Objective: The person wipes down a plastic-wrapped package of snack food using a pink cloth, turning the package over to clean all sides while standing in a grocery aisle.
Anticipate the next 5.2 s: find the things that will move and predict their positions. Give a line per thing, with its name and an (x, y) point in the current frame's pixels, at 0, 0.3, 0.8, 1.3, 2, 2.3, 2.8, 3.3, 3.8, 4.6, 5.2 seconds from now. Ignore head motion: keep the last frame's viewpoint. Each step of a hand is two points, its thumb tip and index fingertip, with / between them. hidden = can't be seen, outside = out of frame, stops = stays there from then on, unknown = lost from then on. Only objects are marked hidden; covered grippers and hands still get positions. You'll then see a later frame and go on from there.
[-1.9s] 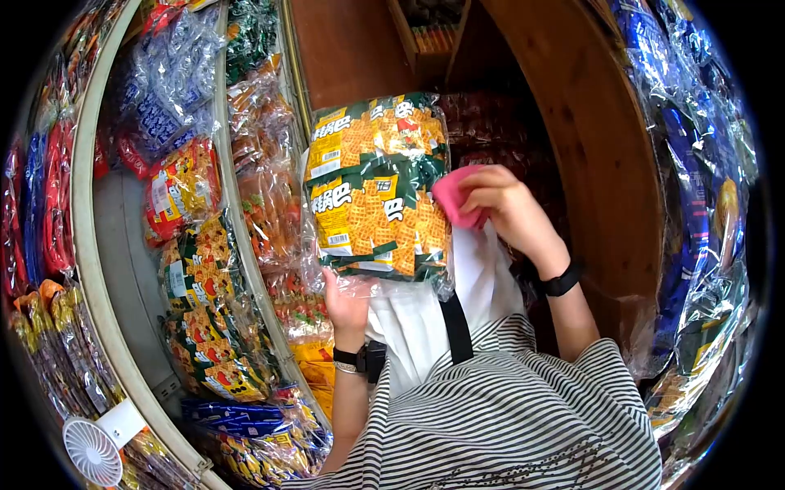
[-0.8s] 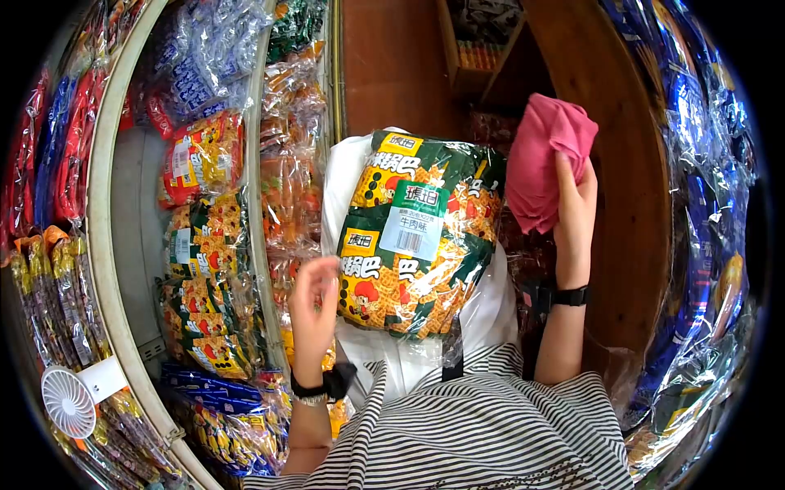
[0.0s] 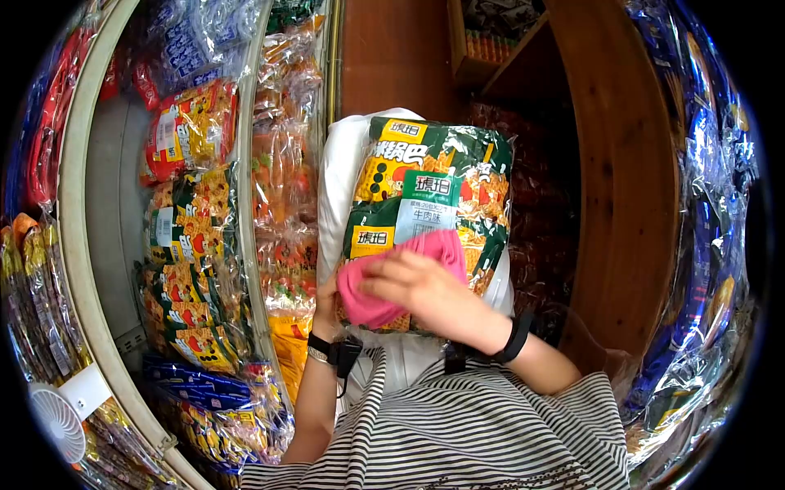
pink cloth: (395, 277) (412, 174) (370, 188) (369, 236) (418, 203) (417, 283) (468, 281) (457, 251) (453, 201) (466, 214) (466, 214)
green and yellow snack multipack: (426, 220) (419, 229) (422, 228) (410, 221) (416, 230) hidden hidden hidden hidden hidden (409, 221)
left hand: (346, 282)/(360, 254) (365, 293)/(359, 242) (365, 297)/(362, 247) (314, 260)/(357, 234) (368, 284)/(359, 233) unknown
right hand: (401, 300)/(368, 282) (419, 183)/(396, 165) (370, 200)/(348, 197) (372, 266)/(354, 267) (439, 207)/(401, 193) (441, 285)/(401, 279) (462, 311)/(428, 316) (465, 264)/(442, 253) (475, 202)/(455, 186) (481, 223)/(469, 203) (475, 228)/(463, 205)

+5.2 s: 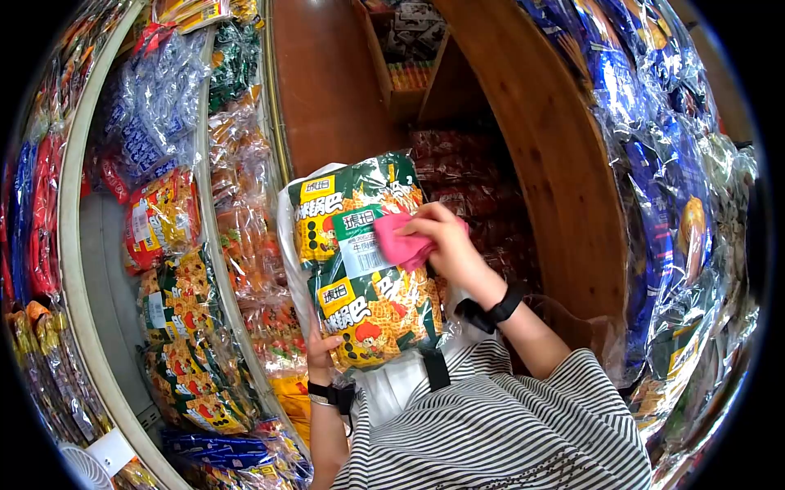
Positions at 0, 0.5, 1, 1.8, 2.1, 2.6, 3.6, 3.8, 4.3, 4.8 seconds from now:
pink cloth: (407, 240) (443, 287) (432, 229) (355, 318) (378, 309) (449, 290) (409, 283) (383, 311) (367, 290) (341, 197)
green and yellow snack multipack: (365, 260) (369, 257) (363, 258) (360, 254) (367, 253) (372, 252) (366, 251) (361, 253) (345, 242) (355, 259)
left hand: (340, 337)/(324, 290) (331, 332)/(329, 296) (321, 324)/(319, 294) (297, 302)/(328, 280) (305, 304)/(336, 281) (358, 320)/(331, 280) (360, 324)/(351, 291) (359, 316)/(349, 281) (352, 299)/(339, 260) (346, 305)/(327, 263)
right hand: (420, 250)/(401, 232) (470, 276)/(441, 265) (453, 244)/(439, 209) (369, 342)/(339, 343) (394, 343)/(372, 342) (460, 317)/(449, 316) (429, 294)/(402, 280) (396, 309)/(362, 308) (373, 292)/(345, 294) (352, 199)/(324, 190)

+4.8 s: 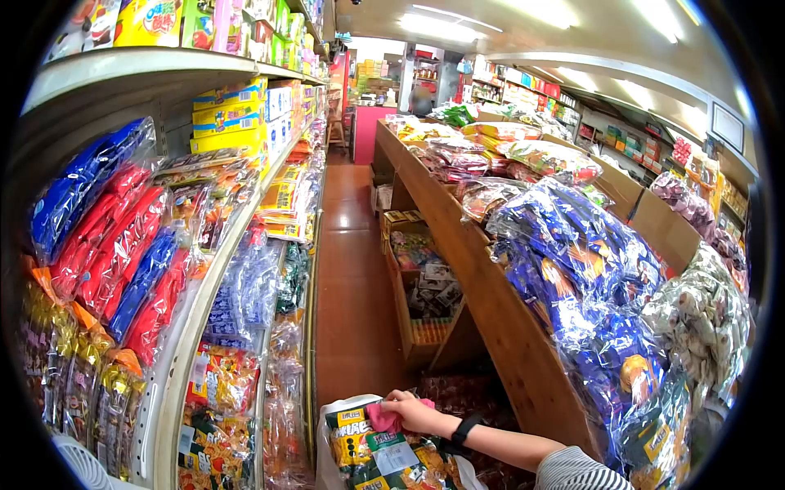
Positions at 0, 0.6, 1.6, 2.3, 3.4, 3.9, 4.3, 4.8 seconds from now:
pink cloth: (388, 415) (367, 418) (358, 446) (409, 402) (441, 419) (409, 409) (386, 474) (424, 446)
green and yellow snack multipack: (392, 456) (392, 455) (391, 460) (405, 470) (402, 470) (399, 467) (392, 463) (399, 465)
left hand: (383, 484)/(368, 457) outside/(363, 461) outside/(367, 484) outside/(353, 481) outside/(350, 479) outside/(348, 474) outside/(351, 483) outside/(350, 474)
right hand: (394, 417)/(377, 409) (372, 419)/(353, 411) (337, 465)/(326, 464) (423, 403)/(408, 391) (450, 428)/(440, 413) (422, 413)/(409, 403) (378, 487)/(358, 483) (431, 450)/(414, 438)

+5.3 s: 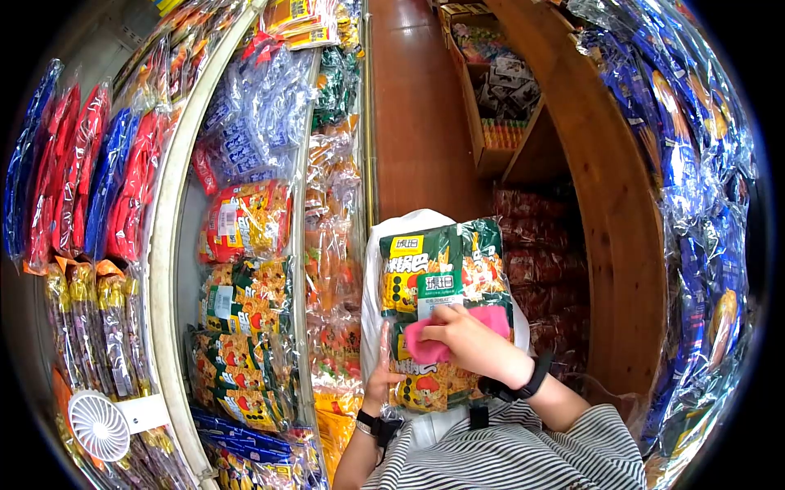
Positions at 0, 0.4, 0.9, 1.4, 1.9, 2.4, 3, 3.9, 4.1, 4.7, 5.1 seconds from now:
pink cloth: (444, 337) (444, 356) (482, 304) (504, 375) (528, 342) (520, 338) (515, 327) (534, 318) (563, 318) (684, 386) (681, 380)
green and yellow snack multipack: (444, 312) (443, 312) (442, 315) (437, 320) (422, 333) (222, 310) (227, 307) (247, 301) stops
left hand: (406, 375)/(389, 320) (404, 385)/(394, 332) (401, 387)/(394, 334) (408, 370)/(400, 335) (404, 369)/(405, 340) (227, 347)/(220, 332) (273, 314)/(248, 295) (299, 318)/(267, 291) (307, 306)/(272, 289) (367, 311)/(348, 285) (370, 312)/(351, 286)
right hand: (446, 344)/(422, 329) (437, 383)/(418, 379) (496, 304)/(483, 293) (517, 371)/(501, 364) (529, 342)/(531, 324) (524, 334)/(518, 320) (520, 323)/(514, 306) (546, 319)/(546, 292) (569, 322)/(581, 286) (680, 391)/(707, 369) (692, 385)/(711, 360)

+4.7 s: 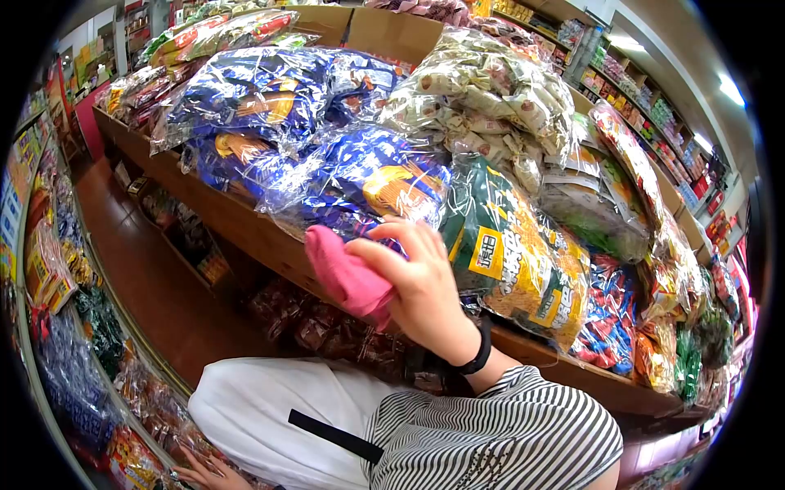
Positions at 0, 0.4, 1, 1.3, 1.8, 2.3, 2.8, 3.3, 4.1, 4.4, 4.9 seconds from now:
pink cloth: (351, 277) (387, 265) (223, 445) (256, 464) (269, 470) (284, 480) (237, 344) (233, 398) (221, 434) (217, 352) (218, 448)
green and yellow snack multipack: (515, 255) (521, 253) (467, 252) (320, 327) (248, 385) (269, 400) (271, 416) (267, 409) (276, 401) (276, 415) (278, 397)
left hand: (211, 454)/(183, 446) (216, 453)/(188, 447) (260, 445)/(225, 428) (255, 449)/(221, 432) (249, 482)/(237, 474) (237, 484)/(249, 465) (253, 469)/(245, 455) (262, 469)/(255, 456) (279, 473)/(279, 469) (274, 471)/(274, 467) (293, 470)/(278, 468)
right hand: (366, 278)/(343, 248) (412, 250)/(390, 224) (309, 373)/(275, 330) outside (270, 473)/(239, 468) (290, 481)/(262, 478) (239, 359)/(229, 337) (247, 400)/(222, 395) (232, 442)/(216, 445) (222, 357)/(206, 358) (225, 443)/(214, 447)

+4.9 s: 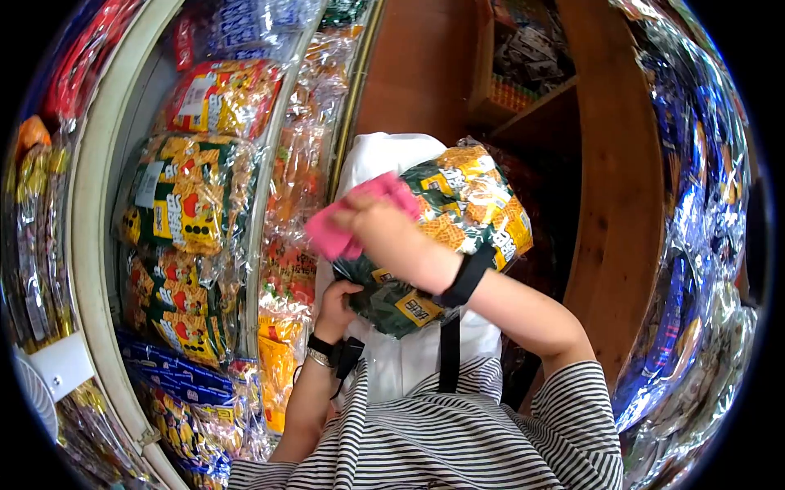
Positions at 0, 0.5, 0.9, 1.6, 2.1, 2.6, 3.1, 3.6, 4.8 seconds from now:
pink cloth: (358, 213) (361, 242) (354, 229) (390, 290) (397, 293) (477, 240) (497, 188) (461, 156) (474, 177)
green and yellow snack multipack: (432, 235) (426, 231) (423, 233) (425, 231) (435, 228) (422, 221) (420, 231) (414, 233) (422, 231)
left hand: (363, 297)/(359, 280) (324, 263)/(339, 239) (325, 257)/(349, 243) (328, 262)/(362, 250) (334, 252)/(368, 239) (337, 259)/(352, 244) (377, 276)/(382, 255) (371, 277)/(373, 258) (368, 273)/(376, 260)
right hand: (373, 220)/(354, 206) (361, 289)/(341, 280) (354, 258)/(332, 243) (403, 336)/(393, 329) (414, 346)/(407, 342) (464, 275)/(454, 259) (497, 196)/(497, 168) (451, 161)/(441, 141) (476, 188)/(464, 164)

